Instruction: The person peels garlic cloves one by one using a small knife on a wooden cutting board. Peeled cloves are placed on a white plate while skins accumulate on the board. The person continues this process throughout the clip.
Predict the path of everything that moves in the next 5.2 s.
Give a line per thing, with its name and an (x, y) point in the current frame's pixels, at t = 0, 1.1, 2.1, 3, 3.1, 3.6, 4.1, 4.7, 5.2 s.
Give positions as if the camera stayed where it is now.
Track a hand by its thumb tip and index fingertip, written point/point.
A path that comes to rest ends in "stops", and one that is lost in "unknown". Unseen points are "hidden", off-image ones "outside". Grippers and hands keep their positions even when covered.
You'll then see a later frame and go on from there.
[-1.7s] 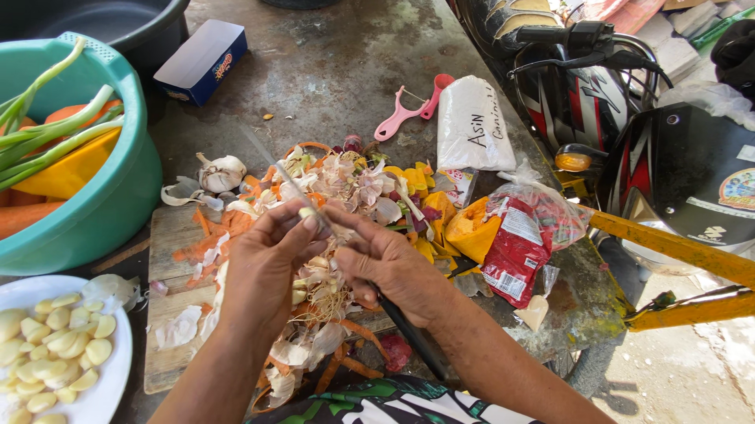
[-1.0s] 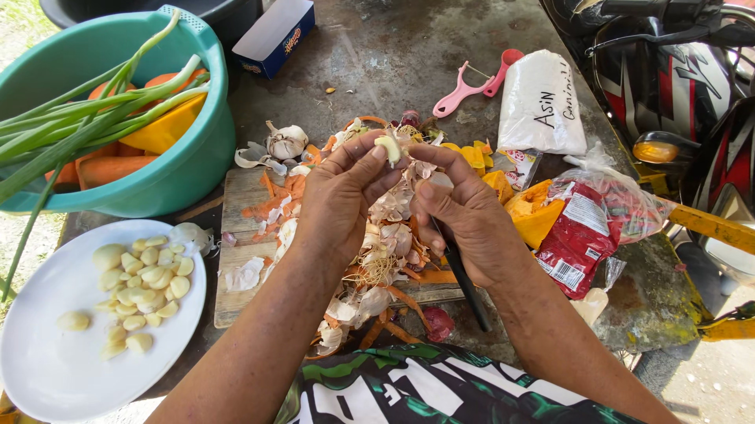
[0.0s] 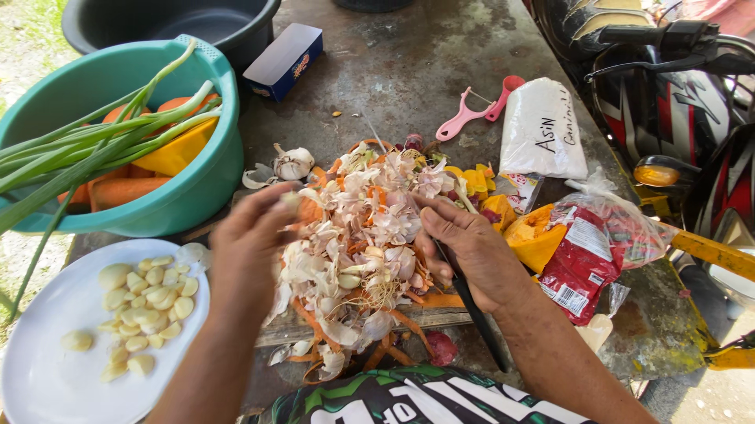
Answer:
black-handled knife: (432, 236) (403, 227) (397, 225) (385, 235) (382, 238) (375, 238) (374, 237) (379, 228) (377, 235)
left hand: (285, 208)/(291, 189) (334, 258)/(344, 244) (358, 271)/(364, 244) (357, 232)/(355, 223) (354, 226)/(355, 221) (352, 230)/(354, 220) (345, 225)/(350, 218) (349, 222)/(355, 213) (345, 214)/(353, 201)
right hand: (429, 211)/(405, 203) (406, 229)/(398, 226) (403, 231)/(397, 231) (390, 244)/(376, 221) (385, 249)/(372, 218) (383, 248)/(368, 216) (381, 245)/(366, 219) (388, 231)/(369, 212) (383, 244)/(369, 213)

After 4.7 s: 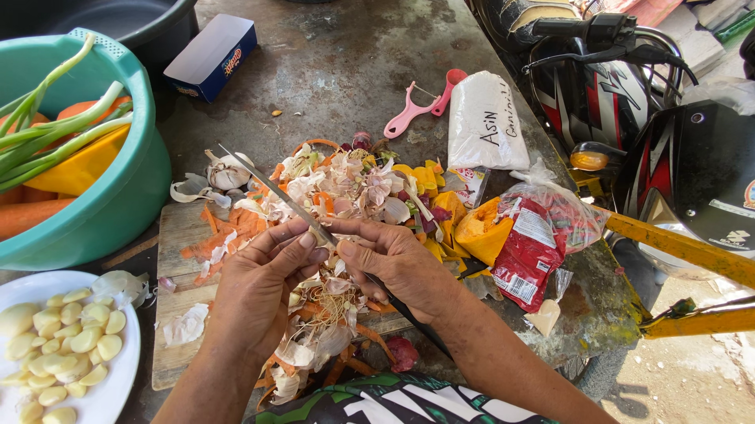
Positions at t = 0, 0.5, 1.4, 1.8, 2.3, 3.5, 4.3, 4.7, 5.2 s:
black-handled knife: (334, 243) (332, 252) (326, 250) (337, 244) (348, 246) (355, 244) (366, 245) (363, 243) (349, 251)
small garlic clove: (315, 236) (313, 234) (306, 233) (316, 226) (322, 216) (328, 225) (322, 229) (317, 223) (321, 230)
left hand: (302, 239)/(308, 227) (297, 230)/(305, 214) (295, 221)/(310, 208) (297, 222)/(311, 210) (311, 226)/(315, 206) (321, 234)/(330, 209) (321, 233)/(326, 219) (311, 233)/(312, 217) (323, 240)/(320, 223)
right hand: (343, 246)/(322, 226) (338, 262)/(322, 228) (336, 268)/(320, 227) (347, 250)/(325, 229) (357, 251)/(332, 219) (367, 233)/(338, 221) (370, 227)/(342, 215) (367, 236)/(342, 221) (352, 251)/(327, 225)

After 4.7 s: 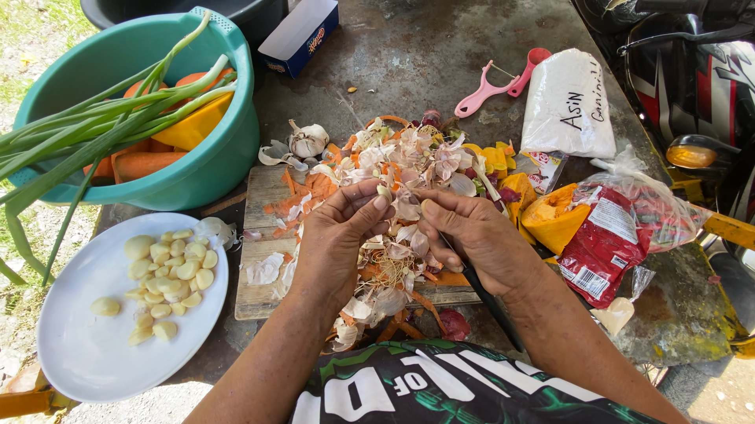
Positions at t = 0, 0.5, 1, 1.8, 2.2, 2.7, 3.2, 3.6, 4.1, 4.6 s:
black-handled knife: (427, 214) (413, 220) (428, 212) (415, 213) (426, 212) (428, 209) (419, 217) (414, 219) stops
small garlic clove: (385, 192) (388, 199) (380, 193) (390, 199) (377, 197) (174, 240) hidden hidden hidden hidden
plump garlic clove: hidden hidden hidden hidden hidden hidden hidden (340, 226) (376, 206) (373, 202)
left hand: (379, 201)/(380, 187) (389, 208)/(387, 193) (373, 197)/(375, 188) (376, 198)/(387, 190) (371, 199)/(372, 188) (180, 244)/(172, 231) (358, 263)/(353, 255) (345, 244)/(352, 225) (364, 219)/(372, 197) (382, 213)/(373, 189)
right hand: (433, 207)/(408, 192) (416, 220)/(394, 195) (434, 199)/(410, 180) (425, 211)/(400, 192) (436, 201)/(410, 186) (432, 209)/(424, 200) (423, 216)/(419, 209) (419, 221)/(415, 213) (431, 223)/(402, 197) (420, 223)/(397, 193)

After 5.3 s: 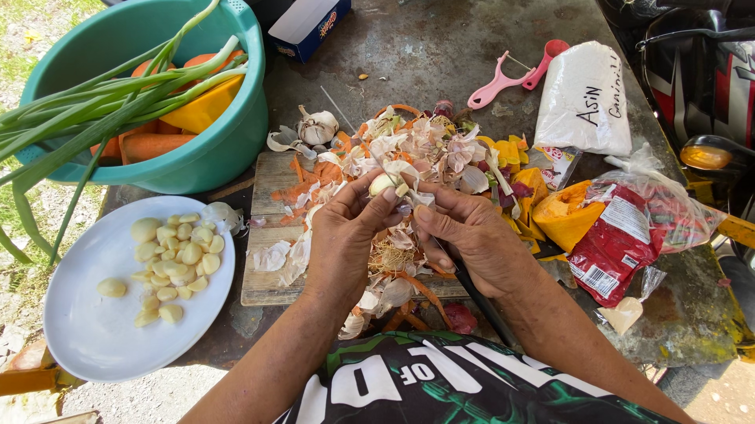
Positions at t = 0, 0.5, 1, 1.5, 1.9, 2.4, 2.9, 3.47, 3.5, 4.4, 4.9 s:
black-handled knife: (427, 217) (421, 206) (424, 201) (415, 197) (432, 200) (441, 191) (434, 201) (413, 210) (413, 209) (431, 207) (444, 201)
plump garlic clove: (382, 185) (392, 184) (403, 191) (393, 188) (392, 196) (402, 192) (393, 188) (389, 194) (389, 194) (395, 201) (386, 194)
left hand: (388, 192)/(386, 173) (400, 193)/(398, 173) (410, 206)/(407, 182) (402, 197)/(399, 178) (393, 205)/(399, 185) (386, 193)/(403, 179) (384, 194)/(389, 180) (381, 193)/(387, 182) (381, 192)/(388, 183) (395, 203)/(389, 182) (369, 193)/(375, 182)
right hand: (425, 211)/(405, 191) (428, 201)/(414, 201) (435, 195)/(428, 196) (421, 199)/(420, 204) (446, 185)/(429, 197) (457, 179)/(448, 189) (446, 195)/(426, 168) (425, 215)/(408, 191) (425, 214)/(407, 192) (436, 201)/(426, 208) (448, 191)/(435, 193)

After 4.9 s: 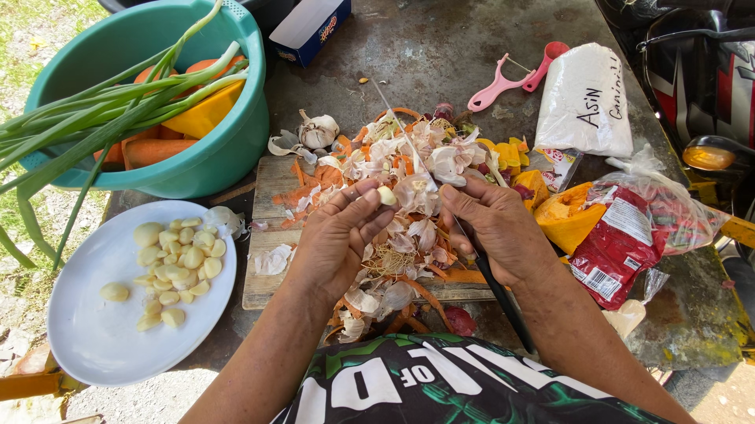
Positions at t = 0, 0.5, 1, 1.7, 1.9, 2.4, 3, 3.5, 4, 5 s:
black-handled knife: (444, 203) (448, 206) (442, 206) (424, 206) (429, 205) (428, 206) (430, 212) (428, 211) (447, 207) (441, 206)
plump garlic clove: (386, 196) (233, 188) hidden hidden hidden hidden hidden hidden hidden hidden
ivory garlic clove: hidden (244, 214) (248, 216) (393, 188) (393, 185) (396, 190) (400, 192) (397, 196) (369, 198) hidden
left hand: (369, 195)/(375, 184) (213, 186)/(235, 186) (247, 204)/(251, 197) (403, 204)/(394, 144) (398, 202)/(395, 149) (403, 208)/(403, 168) (411, 209)/(402, 185) (402, 200)/(401, 195) (355, 195)/(372, 183) (307, 218)/(296, 202)
right hand: (448, 193)/(435, 195) (450, 192)/(432, 188) (447, 195)/(425, 194) (441, 200)/(413, 186) (447, 195)/(420, 187) (441, 196)/(415, 189) (433, 205)/(410, 185) (436, 201)/(414, 189) (453, 192)/(431, 180) (444, 203)/(433, 196)

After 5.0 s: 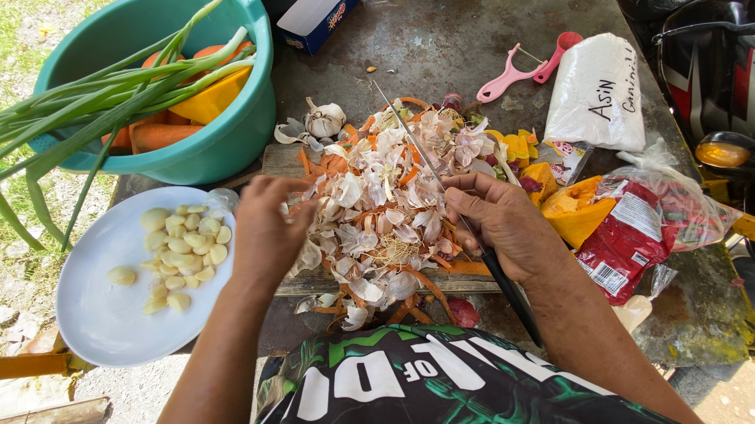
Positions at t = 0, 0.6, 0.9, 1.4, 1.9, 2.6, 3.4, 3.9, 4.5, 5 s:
black-handled knife: (451, 198) (431, 198) (418, 202) (455, 189) (462, 184) (431, 202) (449, 191) (437, 201) (403, 206) (406, 210)
slender garlic clove: hidden (347, 169) (382, 175) (421, 186) (412, 189) (396, 184) (396, 175) (361, 168) (336, 167) hidden
cluster of unpeeled garlic cloves: hidden (340, 191) (375, 195) (386, 194) hidden hidden (372, 191) (366, 203) (359, 196) (216, 229)
left hand: (315, 208)/(304, 191) (331, 168)/(350, 159) (373, 172)/(382, 157) (412, 201)/(407, 175) (398, 182)/(410, 178) (390, 176)/(401, 173) (399, 180)/(404, 178) (344, 163)/(367, 165) (317, 158)/(355, 154) (173, 237)/(198, 211)
right hand: (454, 195)/(443, 187) (436, 209)/(419, 186) (432, 216)/(417, 164) (437, 201)/(432, 199) (451, 179)/(423, 185) (433, 212)/(411, 173) (457, 187)/(437, 168) (441, 192)/(430, 208) (409, 220)/(390, 190) (410, 217)/(390, 200)

